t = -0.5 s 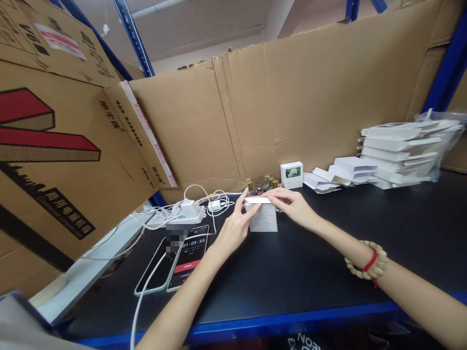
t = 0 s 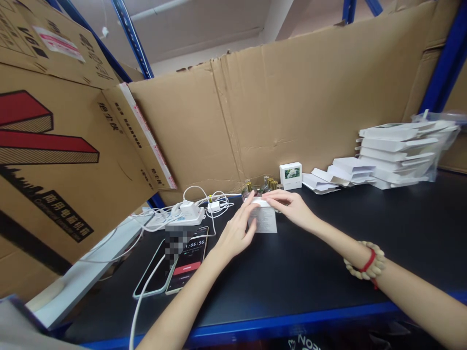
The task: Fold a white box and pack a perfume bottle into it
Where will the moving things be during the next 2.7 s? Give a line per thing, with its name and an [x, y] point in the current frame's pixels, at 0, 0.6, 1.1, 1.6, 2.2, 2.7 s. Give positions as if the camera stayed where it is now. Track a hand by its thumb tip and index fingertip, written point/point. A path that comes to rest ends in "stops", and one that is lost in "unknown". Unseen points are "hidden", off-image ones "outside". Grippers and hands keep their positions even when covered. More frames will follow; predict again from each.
left hand: [244, 220]/[250, 208] [244, 220]/[250, 207] [244, 218]/[248, 206] [244, 218]/[248, 207] [245, 221]/[246, 202] [230, 209]/[235, 206]
right hand: [256, 201]/[249, 201] [258, 199]/[251, 199] [255, 203]/[248, 202] [255, 205]/[249, 203] [254, 208]/[245, 206] [249, 242]/[241, 210]

